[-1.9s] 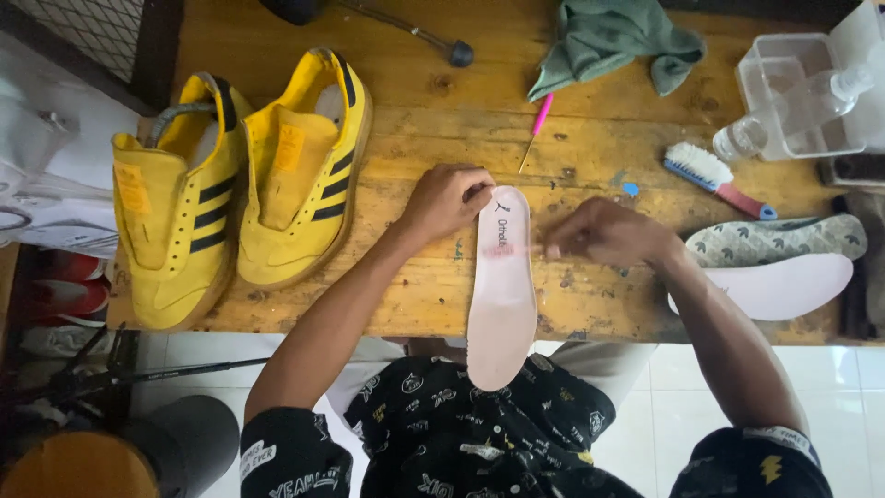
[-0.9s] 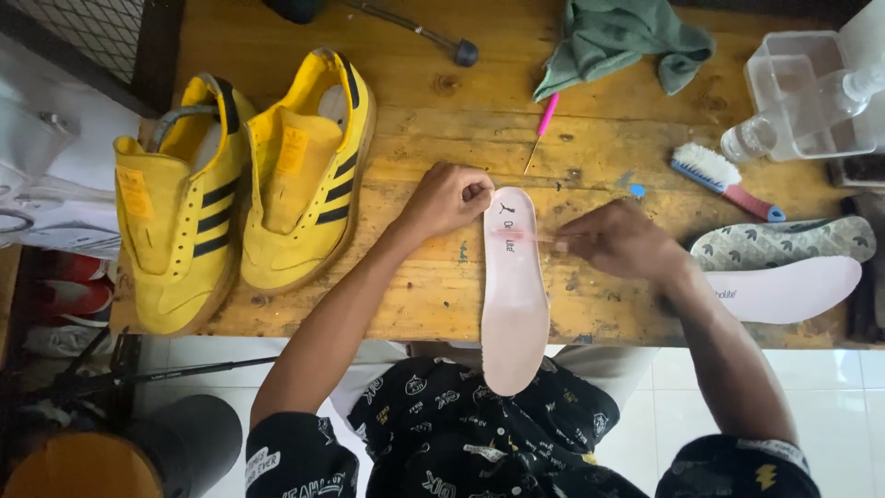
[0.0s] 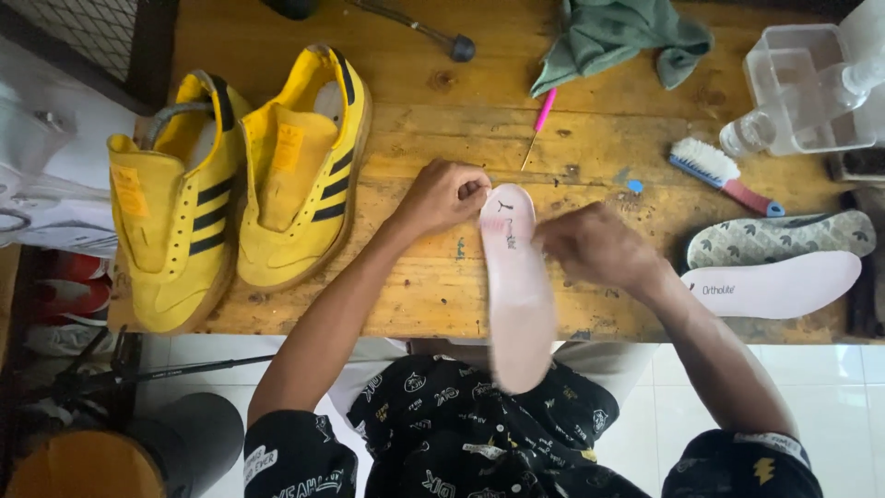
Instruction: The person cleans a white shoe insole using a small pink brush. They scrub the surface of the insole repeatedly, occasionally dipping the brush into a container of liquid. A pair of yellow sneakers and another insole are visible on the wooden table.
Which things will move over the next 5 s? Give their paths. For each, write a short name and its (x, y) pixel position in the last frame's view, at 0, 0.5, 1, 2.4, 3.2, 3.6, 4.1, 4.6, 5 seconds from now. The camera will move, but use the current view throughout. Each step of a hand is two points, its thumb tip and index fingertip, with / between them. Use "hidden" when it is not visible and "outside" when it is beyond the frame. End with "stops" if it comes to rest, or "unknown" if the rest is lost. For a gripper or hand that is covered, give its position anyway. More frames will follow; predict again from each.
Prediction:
white Ortholite insole: (519, 286) (523, 289) (526, 288) (532, 288) stops
small pink toothbrush: (549, 238) (583, 226) (549, 238) (568, 259) (577, 226) (561, 256) (579, 221) (565, 256) (583, 227)
right hand: (539, 238)/(519, 236) (589, 233)/(597, 248) (542, 243)/(533, 247) (573, 258)/(548, 254) (582, 232)/(573, 225) (566, 258)/(548, 267) (570, 232)/(570, 210) (574, 254)/(551, 260) (583, 240)/(572, 238)

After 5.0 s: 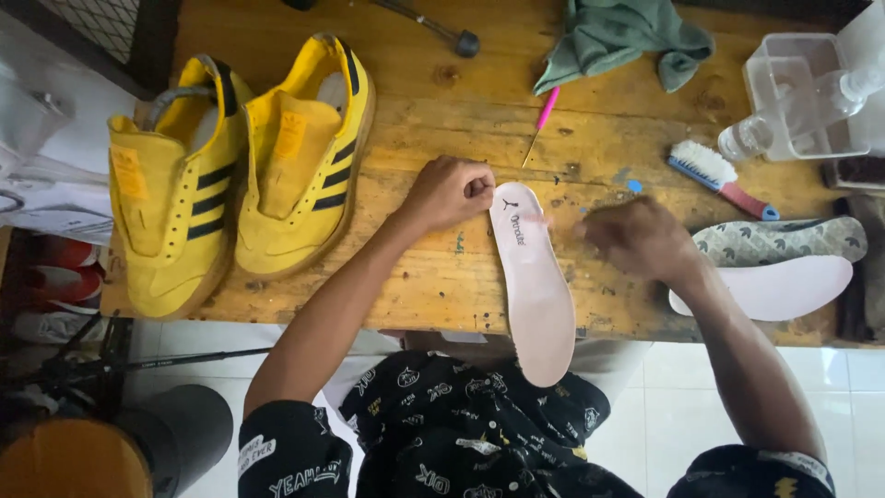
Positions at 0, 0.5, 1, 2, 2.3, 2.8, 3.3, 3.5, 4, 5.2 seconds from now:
small pink toothbrush: (584, 225) (585, 241) (591, 250) (557, 251) (568, 255) (579, 257) (588, 258) (587, 282) (590, 268) (563, 206)
right hand: (583, 238)/(572, 236) (600, 240)/(584, 248) (603, 252)/(586, 254) (561, 250)/(551, 256) (572, 243)/(573, 268) (589, 260)/(575, 262) (592, 255)/(583, 270) (598, 289)/(576, 290) (602, 267)/(583, 278) (561, 204)/(564, 213)

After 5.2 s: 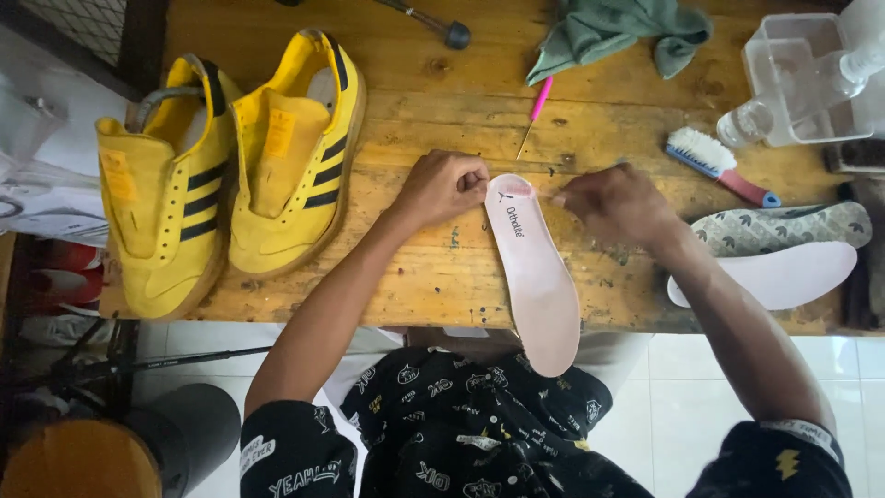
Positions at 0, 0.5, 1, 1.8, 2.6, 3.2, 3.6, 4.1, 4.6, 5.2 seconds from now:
small pink toothbrush: (559, 198) (562, 243) (577, 226) (555, 233) (556, 188) (544, 203) (553, 189) (565, 197) (581, 221) (569, 276)
left hand: (487, 196)/(479, 194) (491, 195)/(481, 195) (489, 194)/(481, 194) (487, 192)/(480, 194) (491, 210)/(484, 193) (489, 205)/(479, 181) (488, 211)/(478, 185) (491, 210)/(480, 185) (489, 211)/(493, 182) (487, 188)/(503, 170)
right hand: (556, 196)/(560, 205) (568, 253)/(574, 256) (582, 224)/(572, 225) (550, 236)/(543, 238) (553, 190)/(558, 204) (537, 207)/(544, 214) (555, 194)/(562, 207) (567, 197)/(578, 221) (585, 220)/(573, 225) (569, 279)/(560, 290)

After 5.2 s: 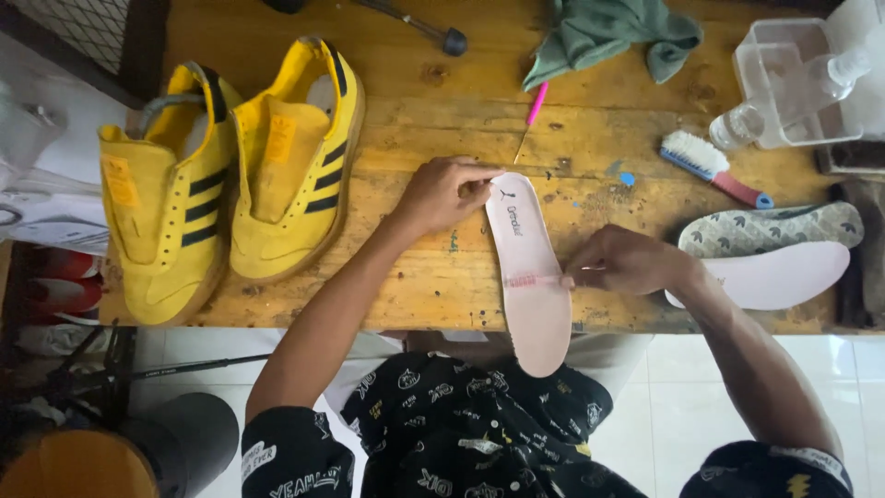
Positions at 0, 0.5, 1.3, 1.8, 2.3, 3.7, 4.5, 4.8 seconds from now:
small pink toothbrush: (567, 278) (550, 254) (577, 276) (573, 277) (591, 240) (561, 225) (572, 240) (585, 243)
right hand: (567, 281)/(558, 292) (546, 248)/(536, 260) (584, 280)/(569, 287) (580, 272)/(569, 278) (603, 249)/(593, 251) (548, 238)/(560, 236) (583, 238)/(564, 243) (589, 251)/(580, 242)

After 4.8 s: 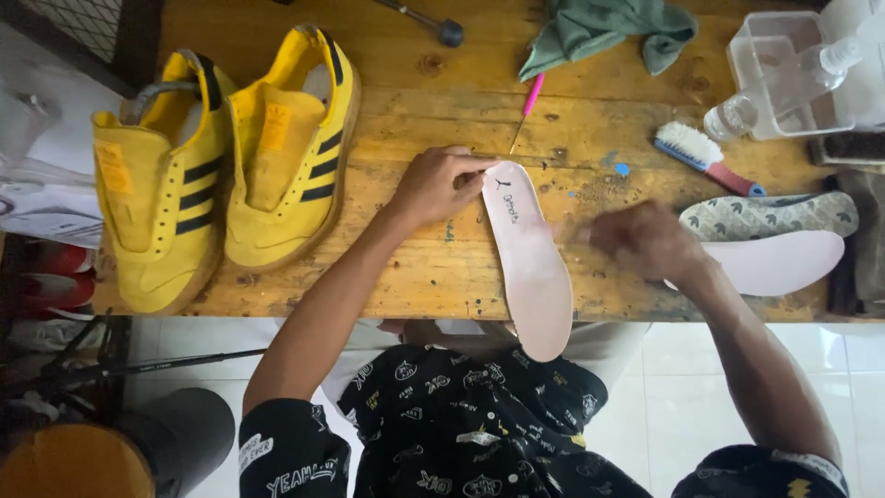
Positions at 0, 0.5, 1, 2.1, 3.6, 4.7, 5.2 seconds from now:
small pink toothbrush: (581, 232) (585, 267) (600, 251) (567, 219) (562, 217) (577, 218) (585, 242)
left hand: (476, 180)/(492, 165) (478, 181)/(496, 163) (483, 178)/(497, 159) (510, 212)/(532, 184) (508, 210)/(527, 186) (495, 192)/(519, 170) (495, 191)/(521, 168)
right hand: (585, 240)/(576, 231) (588, 262)/(574, 266) (598, 257)/(624, 274) (556, 220)/(580, 221) (546, 226)/(569, 232) (570, 221)/(601, 225) (570, 247)/(595, 244)

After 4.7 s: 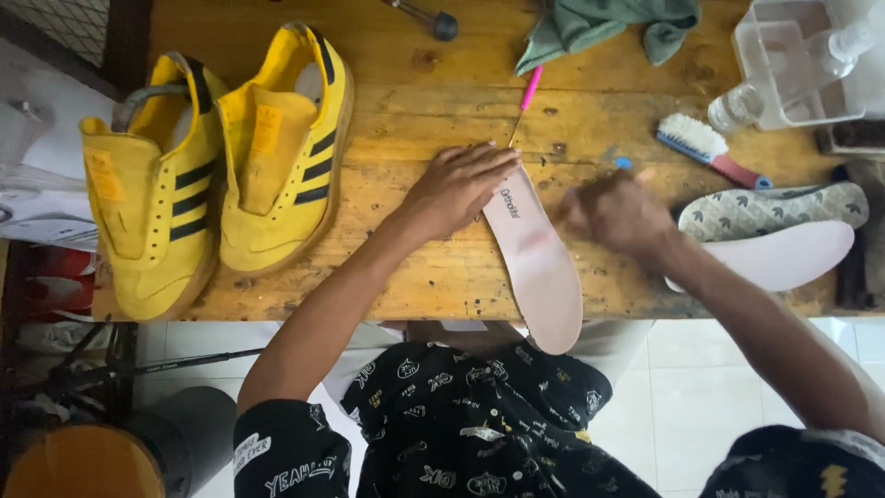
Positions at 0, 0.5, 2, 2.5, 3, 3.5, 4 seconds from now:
small pink toothbrush: (578, 213) (586, 237) (570, 178) (560, 202) (601, 166) (609, 174) (601, 176)
left hand: (494, 188)/(518, 165) (493, 187)/(520, 164) (486, 187)/(518, 163) (468, 192)/(519, 147) (482, 182)/(518, 144) (495, 169)/(507, 112) (528, 60)/(504, 35)
right hand: (571, 216)/(603, 220) (572, 243)/(597, 240) (546, 211)/(570, 222) (553, 195)/(583, 217) (604, 150)/(629, 179) (610, 189)/(612, 175) (610, 199)/(601, 187)

